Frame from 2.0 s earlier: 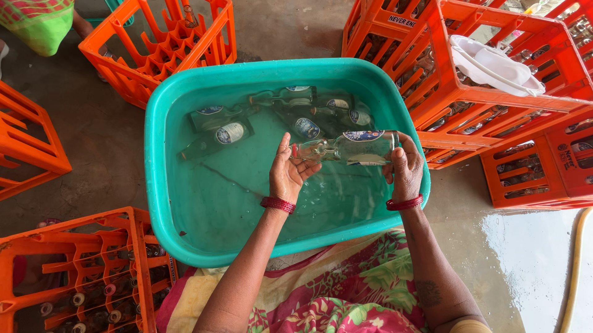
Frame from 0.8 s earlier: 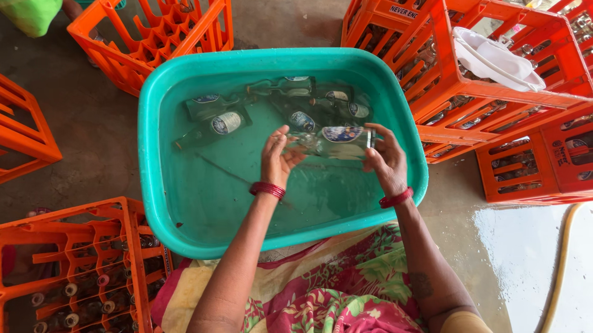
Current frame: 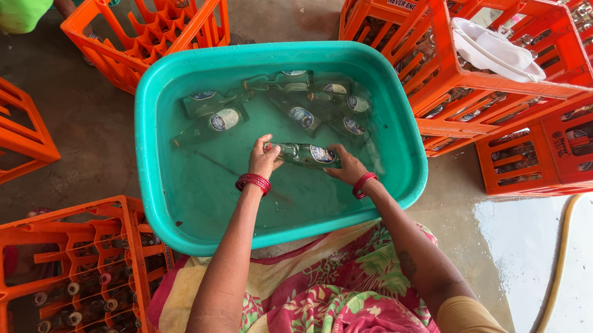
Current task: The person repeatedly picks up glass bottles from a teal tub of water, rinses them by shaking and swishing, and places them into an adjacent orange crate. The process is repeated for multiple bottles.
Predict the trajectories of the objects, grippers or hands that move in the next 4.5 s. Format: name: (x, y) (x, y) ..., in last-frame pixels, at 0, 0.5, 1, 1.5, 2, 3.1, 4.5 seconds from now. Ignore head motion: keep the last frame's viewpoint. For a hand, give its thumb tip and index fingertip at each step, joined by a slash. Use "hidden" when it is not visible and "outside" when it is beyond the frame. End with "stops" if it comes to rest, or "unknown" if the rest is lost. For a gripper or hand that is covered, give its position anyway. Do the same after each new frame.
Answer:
clear glass bottle with blue and white label: (306, 154) (304, 160) (304, 165) (302, 165) (299, 171) stops
left hand: (278, 146)/(272, 135) (279, 160)/(267, 136) (276, 161)/(267, 139) (274, 160)/(265, 137) (263, 159)/(265, 138) (236, 144)/(233, 124) (250, 141)/(233, 113)
right hand: (325, 170)/(329, 148) (300, 178)/(295, 145) (297, 181)/(294, 152) (298, 183)/(294, 151) (297, 187)/(291, 157) (297, 190)/(290, 160) (300, 188)/(295, 162)

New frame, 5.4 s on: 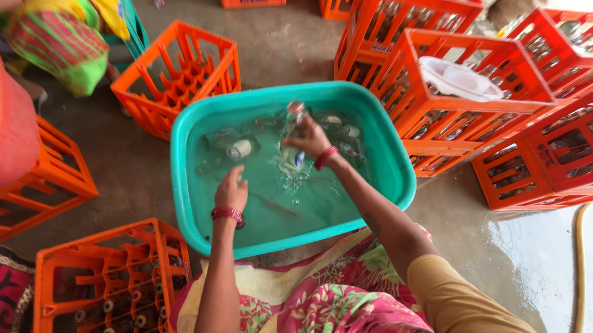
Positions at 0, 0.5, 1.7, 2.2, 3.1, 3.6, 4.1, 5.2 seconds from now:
clear glass bottle with blue and white label: (294, 141) (326, 129) (335, 143) (371, 104) (385, 93) (361, 103) (321, 138) (352, 151)
left hand: (244, 182)/(241, 168) (255, 222)/(257, 214) (260, 217)/(265, 210) (262, 217)/(265, 210) (264, 216)/(268, 210) (271, 209)/(271, 196) (322, 178)/(312, 151) (274, 220)/(279, 214)
right hand: (286, 142)/(291, 118) (327, 119)/(326, 102) (331, 160)/(309, 128) (358, 122)/(330, 100) (365, 110)/(337, 97) (357, 117)/(343, 84) (320, 126)/(329, 80) (352, 162)/(324, 140)

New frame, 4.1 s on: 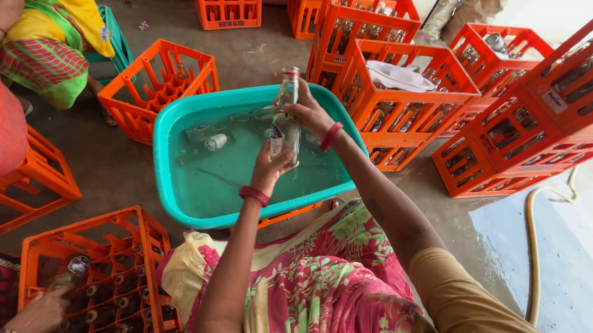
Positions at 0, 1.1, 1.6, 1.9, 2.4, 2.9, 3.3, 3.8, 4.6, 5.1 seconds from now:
clear glass bottle with blue and white label: (286, 120) (314, 136) (317, 130) (318, 127) (320, 121) (321, 120) (325, 115) (326, 109) (327, 100) (326, 100)
left hand: (288, 152)/(281, 135) (251, 200)/(255, 195) stops
right hand: (284, 107)/(290, 74) (315, 144)/(291, 129) (321, 140)/(295, 125) (323, 136)/(298, 123) (325, 131)/(300, 119) (326, 130)/(300, 119) (325, 129)/(300, 117) (326, 123)/(300, 114) (322, 112)/(299, 108) (320, 112)/(299, 108)

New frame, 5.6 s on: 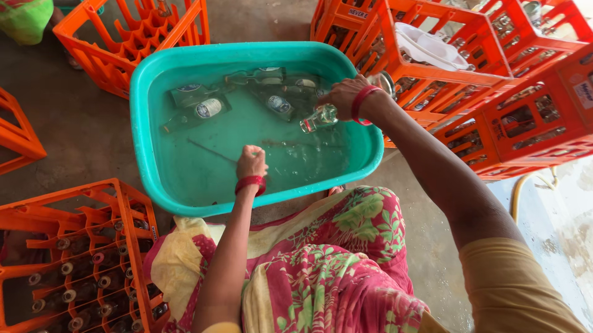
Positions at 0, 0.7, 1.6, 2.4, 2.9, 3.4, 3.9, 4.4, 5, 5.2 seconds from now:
clear glass bottle with blue and white label: (347, 105) (320, 135) (306, 163) (309, 164) (309, 161) (307, 162) (306, 161) (289, 149) (299, 62) (294, 88)
left hand: (260, 153)/(260, 152) (225, 151)/(222, 139) (248, 157)/(243, 148) (248, 157)/(244, 147) (266, 152)/(271, 150) (226, 131)/(215, 112) (233, 140)/(227, 126) (241, 148)/(236, 138) (238, 144)/(233, 134) (237, 144)/(233, 134)
right hand: (344, 114)/(318, 109) (312, 142)/(295, 138) (302, 173)/(295, 156) (303, 175)/(297, 157) (301, 173)/(297, 154) (300, 172)/(296, 157) (301, 172)/(297, 154) (278, 159)/(278, 143) (303, 48)/(308, 38) (292, 80)/(289, 61)

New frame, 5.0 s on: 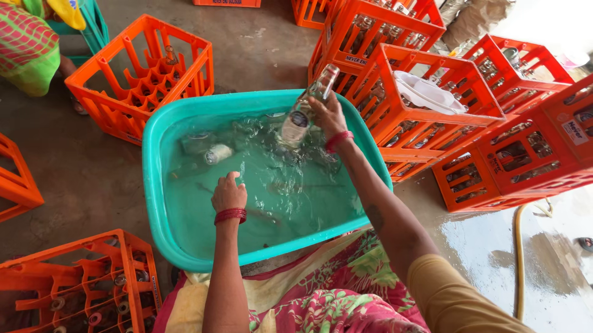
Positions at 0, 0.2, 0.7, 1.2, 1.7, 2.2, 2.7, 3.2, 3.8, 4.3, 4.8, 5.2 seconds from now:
clear glass bottle with blue and white label: (307, 109) (301, 134) (332, 151) (342, 152) (343, 147) (339, 139) (340, 124) (344, 117) (343, 113) (363, 107) (359, 130) (236, 201)
left hand: (241, 185)/(236, 175) (240, 185)/(236, 175) (245, 183)/(240, 173) (245, 182)/(239, 171) (246, 183)/(240, 172) (248, 183)/(243, 173) (247, 179)/(241, 169) (247, 180)/(242, 170) (250, 172)/(248, 160) (316, 161)/(307, 142) (318, 171)/(315, 156) (204, 217)/(181, 206)
right hand: (311, 97)/(314, 87) (301, 127)/(296, 108) (324, 159)/(306, 134) (335, 160)/(317, 138) (338, 157)/(318, 136) (340, 149)/(318, 129) (336, 141)/(313, 121) (334, 128)/(308, 122) (334, 127)/(308, 127) (336, 132)/(326, 131) (327, 156)/(318, 154) (289, 198)/(262, 163)

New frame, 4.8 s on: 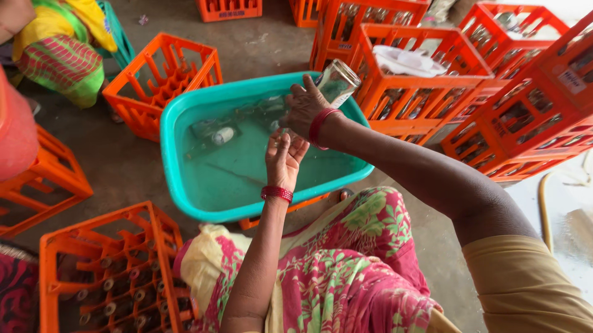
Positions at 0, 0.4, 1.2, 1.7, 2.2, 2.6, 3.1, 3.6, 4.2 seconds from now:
clear glass bottle with blue and white label: (320, 100) (217, 154) (116, 255) hidden hidden hidden hidden hidden hidden
clear glass bottle with blue and white label: (214, 141) (214, 141) (214, 141) (214, 141) (221, 151) (240, 161) (241, 173) (236, 166) (248, 178)
left hand: (287, 135)/(287, 126) (193, 166)/(175, 155) (117, 257)/(111, 245) (130, 270)/(123, 262) (117, 231)/(108, 223) (221, 157)/(197, 160) (223, 161)/(221, 156) (235, 159)/(227, 160) (241, 159)/(243, 160)
right hand: (297, 125)/(291, 126) (263, 155)/(233, 123) (310, 190)/(302, 181) (261, 169)/(243, 151) (229, 166)/(221, 149) (248, 181)/(245, 159) (254, 176)/(251, 172) (235, 167)/(243, 158) (248, 187)/(249, 182)

